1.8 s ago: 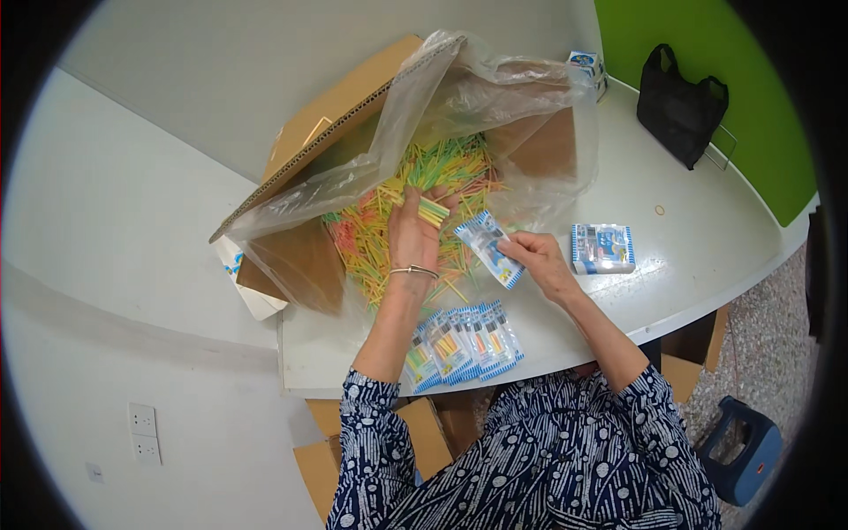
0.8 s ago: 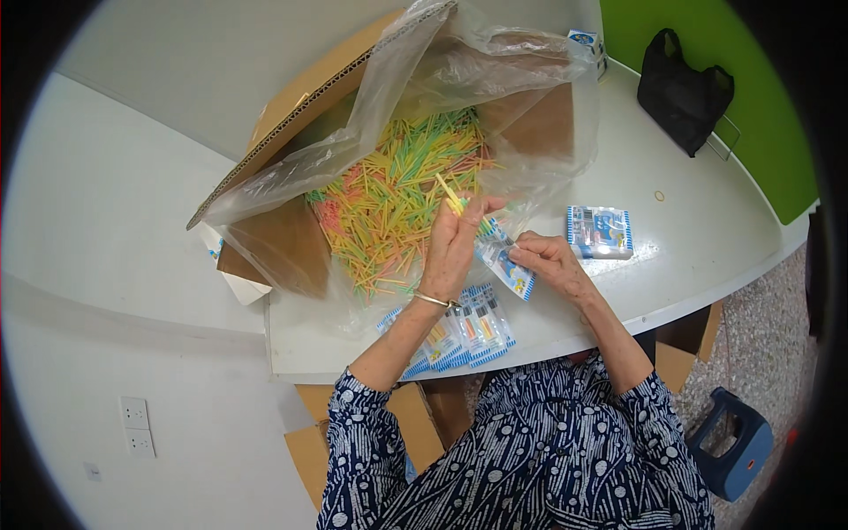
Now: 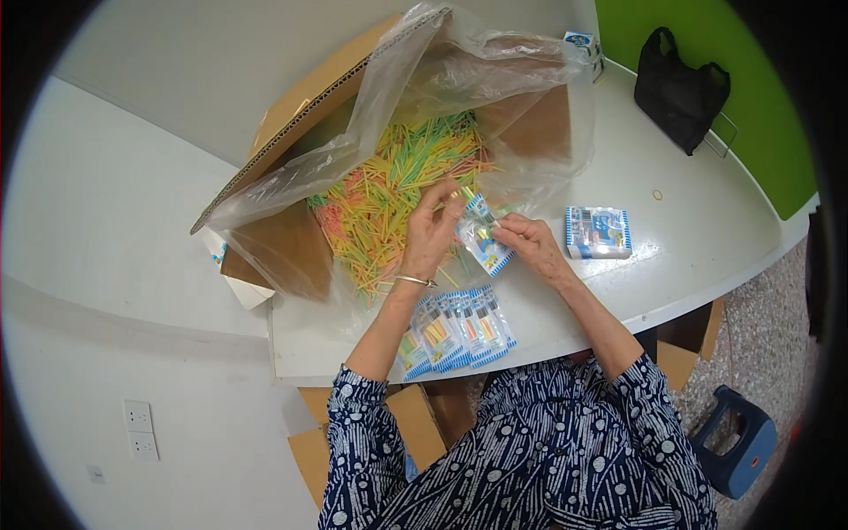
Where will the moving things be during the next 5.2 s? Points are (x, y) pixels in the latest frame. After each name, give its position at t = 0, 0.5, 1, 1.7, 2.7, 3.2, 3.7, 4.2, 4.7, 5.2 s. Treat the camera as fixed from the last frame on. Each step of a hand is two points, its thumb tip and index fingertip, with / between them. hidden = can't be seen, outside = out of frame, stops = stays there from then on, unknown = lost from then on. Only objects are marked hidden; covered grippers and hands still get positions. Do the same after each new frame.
blue-edged clear plastic packet: (484, 236) (489, 243) (497, 254) (508, 239) (492, 263) (468, 289) (414, 343) stops
blue-edged clear plastic packet: (598, 229) (598, 229) (598, 229) (598, 229) (598, 229) (598, 229) (595, 226) (542, 222) (516, 265) (500, 278)
bunch of yellow and green candy sticks: (477, 223) (486, 241) (497, 257) (509, 241) (495, 265) (470, 293) (416, 344) stops
left hand: (459, 199)/(455, 185) (484, 223)/(480, 195) (489, 232)/(492, 211) (446, 283)/(444, 277) (462, 211)/(461, 198) (469, 266)/(467, 245) (426, 298)/(418, 275) (531, 240)/(528, 223) (499, 259)/(500, 246) (487, 260)/(485, 257)
right hand: (495, 235)/(488, 233) (498, 240)/(490, 244) (494, 265)/(492, 264) (506, 245)/(498, 244) (494, 271)/(492, 273) (473, 302)/(469, 297) (603, 229)/(608, 215) (556, 240)/(559, 221) (519, 261)/(519, 250) (505, 268)/(510, 263)

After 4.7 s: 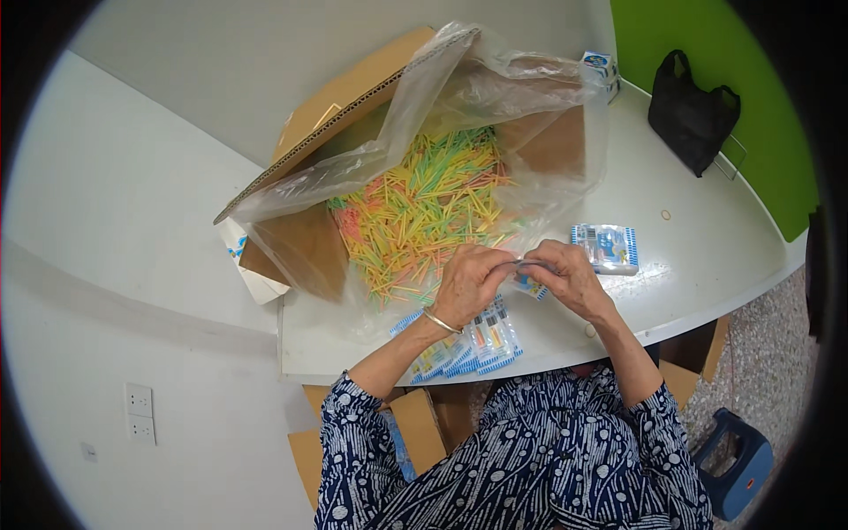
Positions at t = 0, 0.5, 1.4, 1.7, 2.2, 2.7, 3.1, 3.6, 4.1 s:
blue-edged clear plastic packet: (526, 277) (510, 288) (516, 268) (515, 269) (515, 269) (515, 269) (495, 295) (482, 299) (492, 232)
left hand: (510, 270)/(512, 259) (498, 271)/(496, 269) (440, 260)/(433, 212) (436, 259)/(434, 217) (443, 260)/(436, 221) (445, 247)/(442, 207) (448, 239)/(450, 204) (440, 231)/(436, 212) (421, 190)/(429, 194)

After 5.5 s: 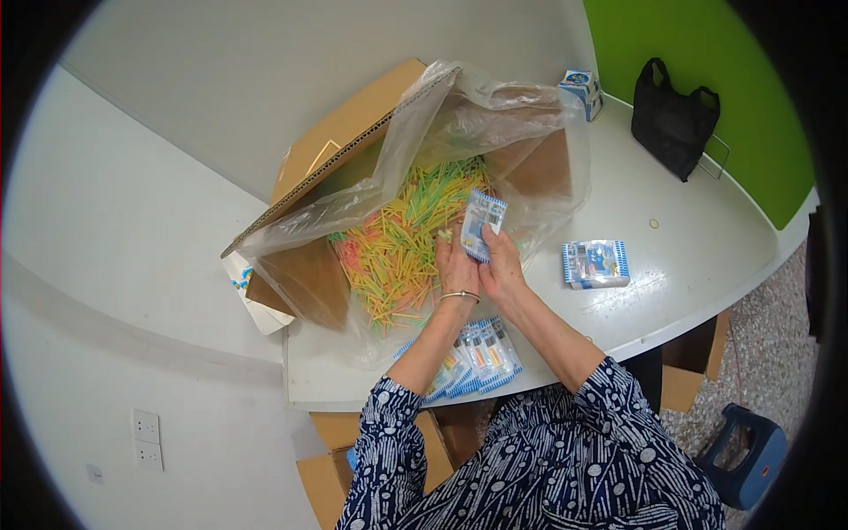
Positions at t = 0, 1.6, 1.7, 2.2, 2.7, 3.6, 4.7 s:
blue-edged clear plastic packet: (482, 225) (519, 254) (521, 252) (518, 256) (500, 274) (499, 277) (495, 268)
bunch of orange and yellow candy sticks: (448, 236) (521, 261) (524, 258) (521, 262) (503, 277) (503, 283) (500, 274)
small bunch of pink and green candy sticks: hidden hidden hidden (458, 273) (451, 230) (470, 241) (493, 265)
left hand: (456, 226)/(460, 221) (459, 271)/(461, 253) (460, 276)/(465, 258) (456, 269)/(453, 265) (448, 221)/(456, 226) (472, 242)/(472, 228) (458, 214)/(454, 199)
right hand: (488, 222)/(480, 221) (527, 253)/(514, 254) (530, 250)/(517, 252) (529, 254)/(518, 257) (511, 270)/(502, 272) (509, 275)/(499, 278) (506, 266)/(494, 262)

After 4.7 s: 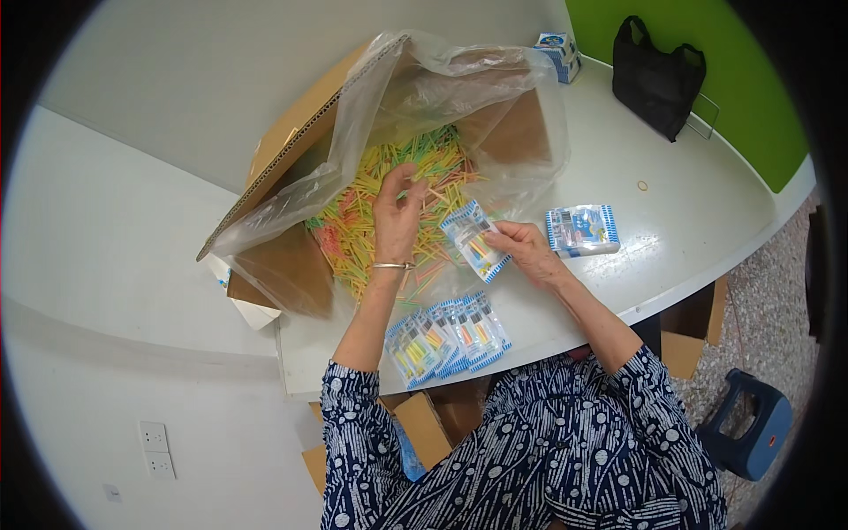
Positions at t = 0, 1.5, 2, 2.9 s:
blue-edged clear plastic packet: (476, 241) (406, 348) (415, 345) (444, 349)
bunch of orange and yellow candy sticks: (481, 248) (410, 349) (418, 344) hidden
small bunch of pink and green candy sticks: (473, 238) (407, 350) hidden hidden
left hand: (431, 188)/(426, 174) (406, 338)/(397, 308) (409, 350)/(388, 341) (457, 344)/(423, 322)
right hand: (487, 239)/(474, 235) (486, 300)/(497, 295) (470, 330)/(489, 310) (478, 343)/(478, 300)

